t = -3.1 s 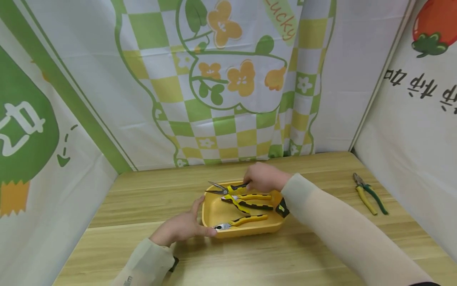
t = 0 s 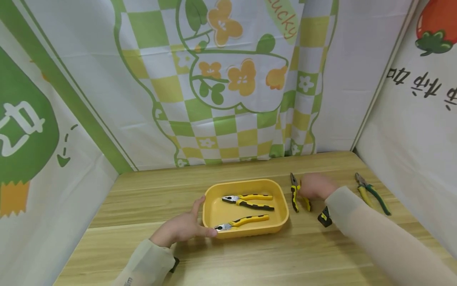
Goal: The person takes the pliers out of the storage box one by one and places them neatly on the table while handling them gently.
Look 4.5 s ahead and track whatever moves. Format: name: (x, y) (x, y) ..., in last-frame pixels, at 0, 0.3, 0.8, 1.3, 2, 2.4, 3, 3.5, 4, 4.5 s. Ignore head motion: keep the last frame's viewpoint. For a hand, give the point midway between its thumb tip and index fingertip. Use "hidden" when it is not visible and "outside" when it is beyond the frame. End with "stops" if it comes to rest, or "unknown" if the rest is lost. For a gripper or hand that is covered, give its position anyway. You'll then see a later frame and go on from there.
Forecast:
yellow and black needle-nose pliers: hidden (293, 190) (295, 192) (312, 191) (335, 191) (343, 193) (351, 195) (351, 194) (351, 194) hidden

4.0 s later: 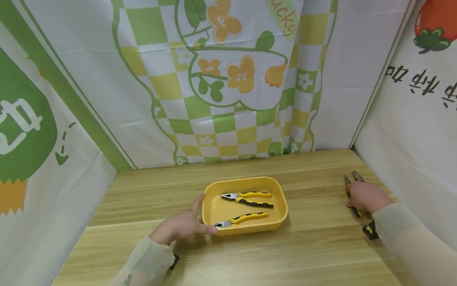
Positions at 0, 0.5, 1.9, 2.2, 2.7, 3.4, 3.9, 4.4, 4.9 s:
right hand: (338, 196) (324, 176) (247, 188) (244, 194) (240, 195) (239, 206) (244, 210) (245, 210) (244, 215)

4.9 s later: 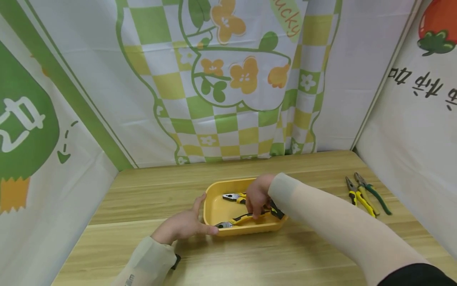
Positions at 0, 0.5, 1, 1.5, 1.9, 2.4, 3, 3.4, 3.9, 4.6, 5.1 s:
yellow and black combination pliers: (239, 220) (239, 221) (238, 219) (240, 207) (242, 197) (245, 183) (265, 163) (286, 158) (299, 179) (301, 196) (298, 195)
right hand: (245, 216) (251, 219) (251, 214) (254, 203) (255, 197) (257, 192) (270, 178) (288, 173) (303, 192) (305, 208) (287, 201)

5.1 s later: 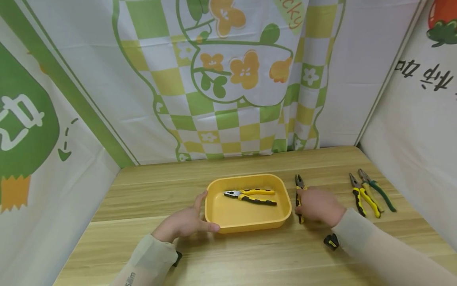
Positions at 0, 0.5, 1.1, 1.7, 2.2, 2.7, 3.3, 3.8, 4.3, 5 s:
yellow and black combination pliers: (301, 193) (305, 194) (329, 192) (340, 191) (339, 191) (339, 191) (338, 184) stops
right hand: (289, 199) (294, 200) (319, 197) (329, 197) (329, 196) (328, 196) (288, 167) (254, 179) (248, 186) (255, 199)

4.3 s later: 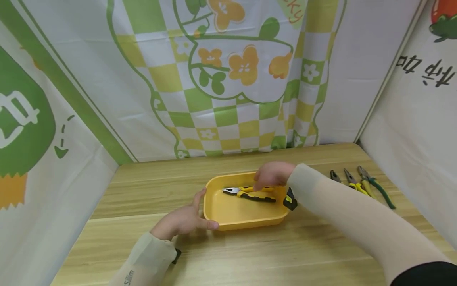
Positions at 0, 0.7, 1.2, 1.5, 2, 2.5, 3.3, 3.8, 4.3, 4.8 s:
yellow and black combination pliers: (246, 193) (245, 193) (243, 198) (243, 198) (243, 197) (243, 198) (242, 193) (241, 181) (250, 170) (280, 142)
right hand: (247, 184) (254, 197) (250, 202) (252, 192) (247, 190) (254, 190) (254, 185) (257, 181) (260, 174) (288, 156)

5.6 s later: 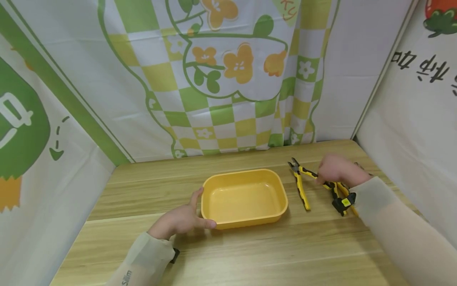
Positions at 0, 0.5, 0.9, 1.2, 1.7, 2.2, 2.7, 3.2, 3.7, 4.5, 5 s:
yellow and black combination pliers: (302, 176) (300, 186) (300, 187) (300, 188) (305, 188) (317, 188) stops
right hand: (313, 179) (308, 191) unknown

